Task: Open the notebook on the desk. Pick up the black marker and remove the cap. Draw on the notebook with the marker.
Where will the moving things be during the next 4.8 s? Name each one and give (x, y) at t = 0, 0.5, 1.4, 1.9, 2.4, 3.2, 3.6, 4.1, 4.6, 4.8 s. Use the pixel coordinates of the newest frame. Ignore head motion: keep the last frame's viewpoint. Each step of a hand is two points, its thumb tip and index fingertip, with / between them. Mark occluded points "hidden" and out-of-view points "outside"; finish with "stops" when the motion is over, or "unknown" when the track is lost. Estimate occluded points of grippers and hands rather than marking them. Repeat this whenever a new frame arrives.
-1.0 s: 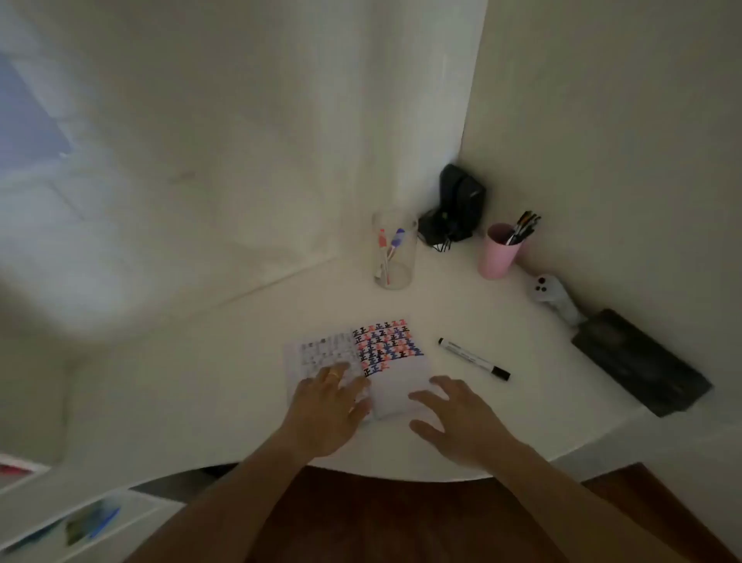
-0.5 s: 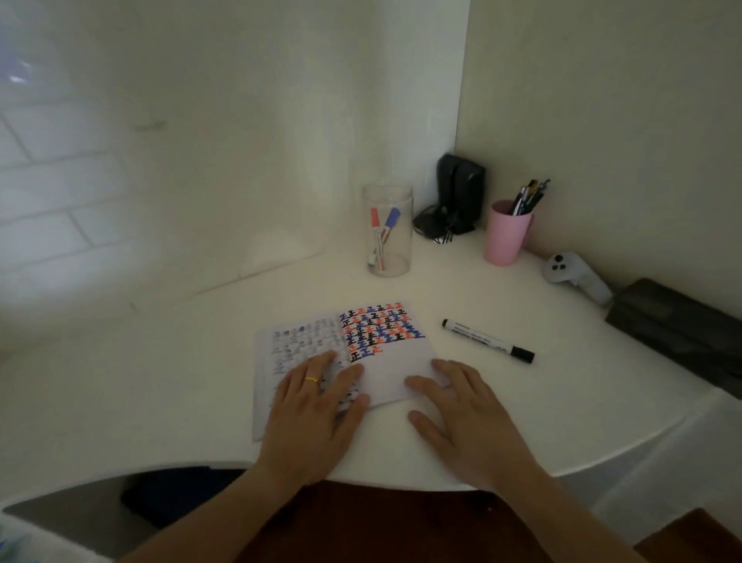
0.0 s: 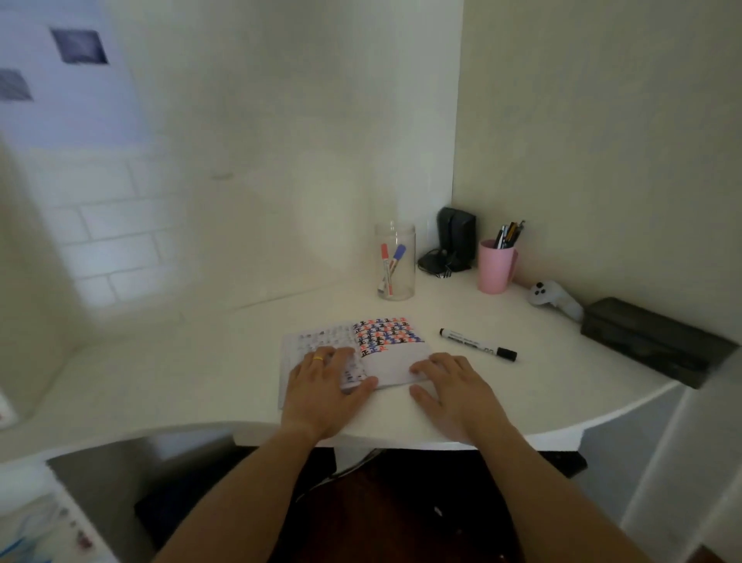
white marker with black ends: (474, 344) (474, 344) (403, 299) (404, 289) (430, 283) (436, 322) (435, 323) (435, 323) (429, 325) (436, 320)
black marker cap: (507, 354) (453, 339) (372, 316) (378, 306) (354, 294) (366, 337) stops
left hand: (373, 377)/(352, 354) (371, 374)/(371, 359) (372, 316)/(372, 313) (371, 297)/(361, 319) (352, 287)/(344, 307) (368, 337)/(373, 333) stops
right hand: (415, 387)/(413, 371) (456, 348)/(451, 322) (385, 298)/(382, 303) (385, 291)/(377, 302) (409, 281)/(401, 288) (400, 333)/(398, 331) (403, 333)/(402, 334) (405, 333)/(403, 335) (397, 336)/(396, 336) (404, 334)/(405, 336)

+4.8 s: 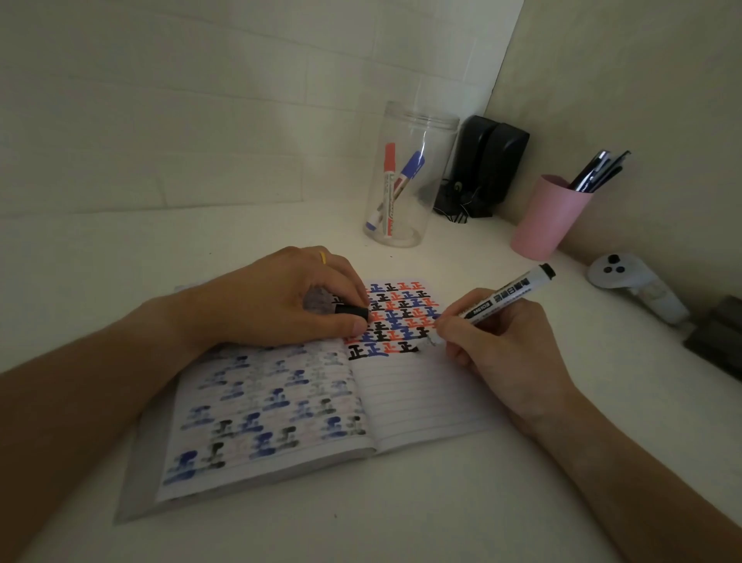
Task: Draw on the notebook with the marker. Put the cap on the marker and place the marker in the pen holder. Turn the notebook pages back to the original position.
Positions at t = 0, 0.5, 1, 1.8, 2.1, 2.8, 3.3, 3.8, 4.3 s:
white marker with black ends: (493, 303) (510, 193) (464, 234) (431, 244) (427, 255) (408, 253) (456, 46) (417, 168) (417, 168)
black marker cap: (352, 311) (346, 293) (341, 252) (352, 256) (349, 248) (347, 248) (420, 96) (419, 214) (419, 214)
left hand: (368, 324)/(375, 314) (368, 283)/(361, 299) (352, 258)/(361, 242) (355, 261)/(356, 242) (351, 239)/(357, 238) (350, 255)/(353, 194) (323, 225)/(325, 193) (334, 234)/(334, 205) (345, 337)/(321, 311)
right hand: (438, 326)/(440, 330) (455, 209)/(453, 207) (446, 231)/(436, 225) (424, 247)/(415, 238) (418, 260)/(407, 249) (434, 260)/(426, 253) (469, 37)/(469, 51) (441, 93)/(453, 118) (474, 300)/(474, 306)

